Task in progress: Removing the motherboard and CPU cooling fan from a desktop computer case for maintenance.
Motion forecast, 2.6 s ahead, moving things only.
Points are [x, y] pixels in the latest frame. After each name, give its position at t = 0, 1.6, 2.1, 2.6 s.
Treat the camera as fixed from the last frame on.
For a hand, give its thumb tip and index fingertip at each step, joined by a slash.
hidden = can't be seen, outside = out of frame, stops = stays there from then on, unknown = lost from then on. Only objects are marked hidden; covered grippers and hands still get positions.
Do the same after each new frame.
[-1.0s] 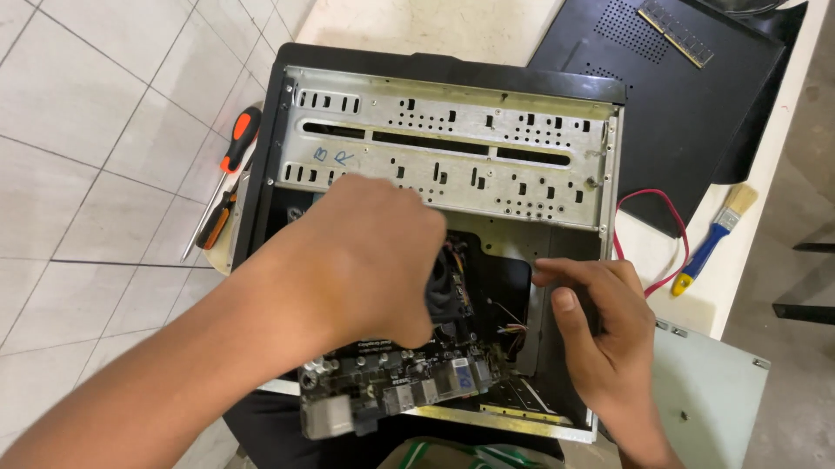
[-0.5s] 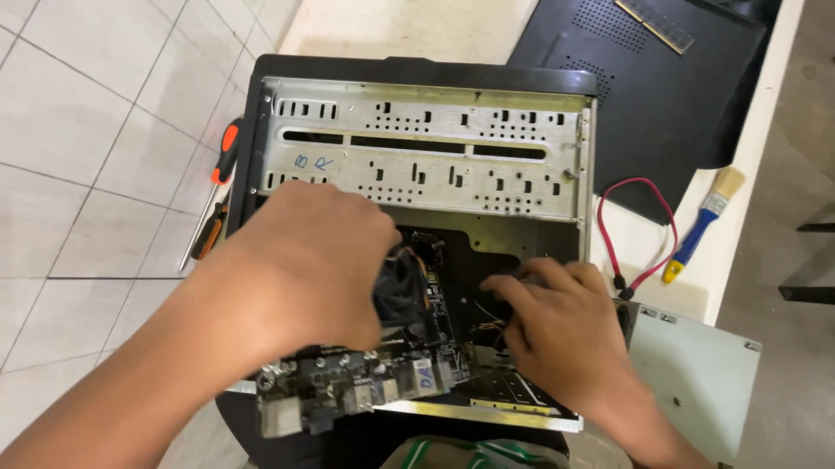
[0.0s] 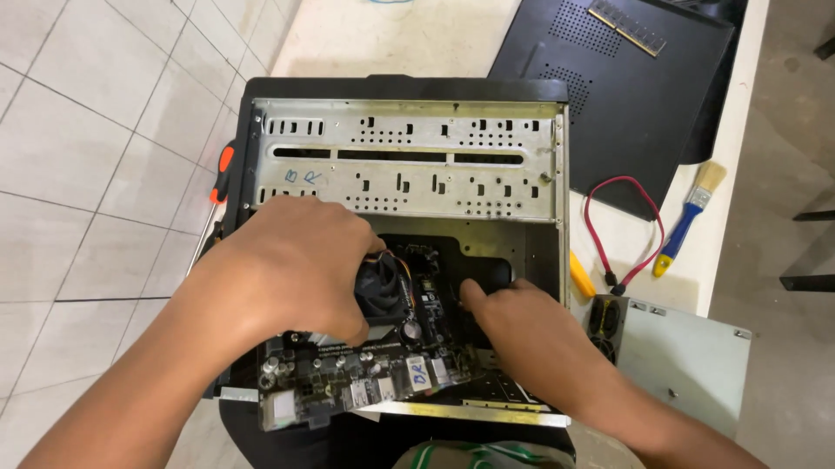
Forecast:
black motherboard with CPU cooling fan: [359, 319] outside [117, 437] [172, 368]
left hand: [346, 338]/[365, 271] outside unknown
right hand: [526, 338]/[480, 311] [471, 351]/[495, 337] [458, 356]/[485, 340] [460, 341]/[486, 338]

